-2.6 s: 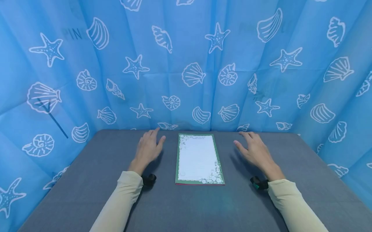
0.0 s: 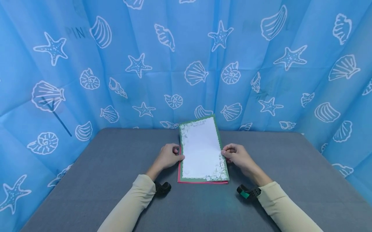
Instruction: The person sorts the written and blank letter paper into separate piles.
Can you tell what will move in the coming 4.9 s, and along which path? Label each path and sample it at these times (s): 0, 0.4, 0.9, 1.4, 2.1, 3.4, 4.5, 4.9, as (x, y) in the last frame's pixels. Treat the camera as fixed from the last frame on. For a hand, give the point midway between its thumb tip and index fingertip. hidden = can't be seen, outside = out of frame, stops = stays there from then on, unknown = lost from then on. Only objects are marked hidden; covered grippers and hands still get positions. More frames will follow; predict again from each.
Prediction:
green-bordered letter paper: (202, 149) (201, 146) (195, 142) (180, 137) (160, 144) (153, 155) stops
left hand: (186, 152) (185, 146) (179, 138) (164, 133) (145, 138) (136, 154) (156, 142) (168, 142)
right hand: (226, 152) (227, 149) (220, 146) (204, 142) (182, 147) (174, 159) (188, 150) (201, 148)

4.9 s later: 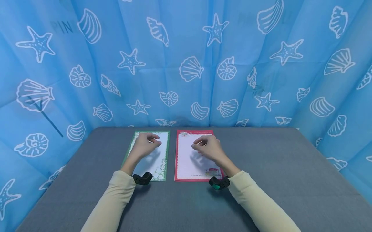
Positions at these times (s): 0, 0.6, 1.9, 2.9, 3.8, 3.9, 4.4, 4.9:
blank red-bordered letter paper: (194, 159) (194, 159) (199, 155) (200, 148) (209, 146) (212, 146) (228, 144) (242, 145)
left hand: (163, 141) (178, 146) (183, 156) (183, 151) (189, 144) (192, 144) (208, 142) (222, 144)
right hand: (197, 146) (218, 144) (222, 154) (223, 147) (232, 145) (234, 144) (249, 141) (263, 143)

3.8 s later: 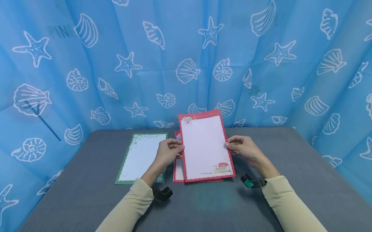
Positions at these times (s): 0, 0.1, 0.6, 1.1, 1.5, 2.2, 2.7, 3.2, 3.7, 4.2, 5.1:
blank red-bordered letter paper: (205, 146) (208, 145) (223, 143) (238, 144) (244, 148) (247, 153) (247, 154) (251, 152) stops
red-bordered letter paper with handwriting: (179, 166) (179, 166) (179, 166) (179, 166) (179, 166) (179, 166) (179, 166) (179, 166) (179, 166) (179, 166) (197, 155)
left hand: (187, 145) (189, 145) (205, 143) (220, 144) (228, 148) (229, 157) (228, 156) (220, 147) (202, 144) (185, 146) (181, 154)
right hand: (229, 144) (231, 144) (246, 141) (260, 142) (268, 147) (271, 154) (272, 154) (257, 148) (236, 149) (225, 153) (219, 155)

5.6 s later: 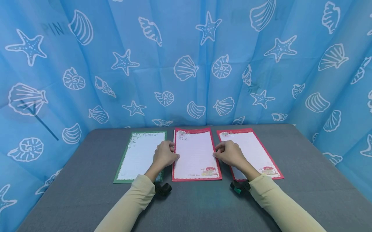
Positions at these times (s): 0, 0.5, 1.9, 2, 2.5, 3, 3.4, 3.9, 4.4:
red-bordered letter paper with handwriting: (195, 153) (196, 153) (172, 146) (169, 146) (159, 148) (149, 150) (143, 153) stops
left hand: (180, 150) (180, 148) (157, 141) (154, 142) (144, 143) (135, 146) (130, 148) (127, 150) (128, 151)
right hand: (218, 152) (219, 150) (196, 144) (193, 144) (183, 146) (173, 148) (168, 151) (164, 153) (166, 155)

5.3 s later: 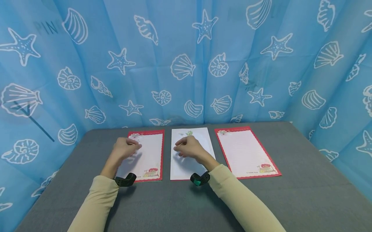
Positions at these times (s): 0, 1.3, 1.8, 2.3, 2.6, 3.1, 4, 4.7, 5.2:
white letter paper with leaf decorations: (188, 161) (188, 161) (193, 152) (193, 152) (195, 151) (202, 146) (230, 140) (242, 144) (244, 148)
left hand: (143, 146) (175, 145) (176, 149) (178, 152) (178, 147) (184, 143) (213, 138) (223, 143) (228, 147)
right hand: (178, 147) (216, 140) (216, 145) (214, 145) (215, 143) (223, 138) (253, 133) (264, 136) (267, 140)

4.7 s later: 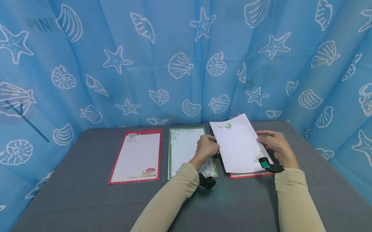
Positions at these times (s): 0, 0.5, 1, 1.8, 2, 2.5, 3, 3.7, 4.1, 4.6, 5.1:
white letter paper with leaf decorations: (240, 144) (242, 149) stops
left hand: (221, 143) (226, 147) (225, 150) (218, 146) (211, 144) (189, 141) (174, 141) (174, 144) stops
right hand: (262, 136) (265, 139) (265, 142) (259, 140) (252, 138) (228, 140) (214, 142) stops

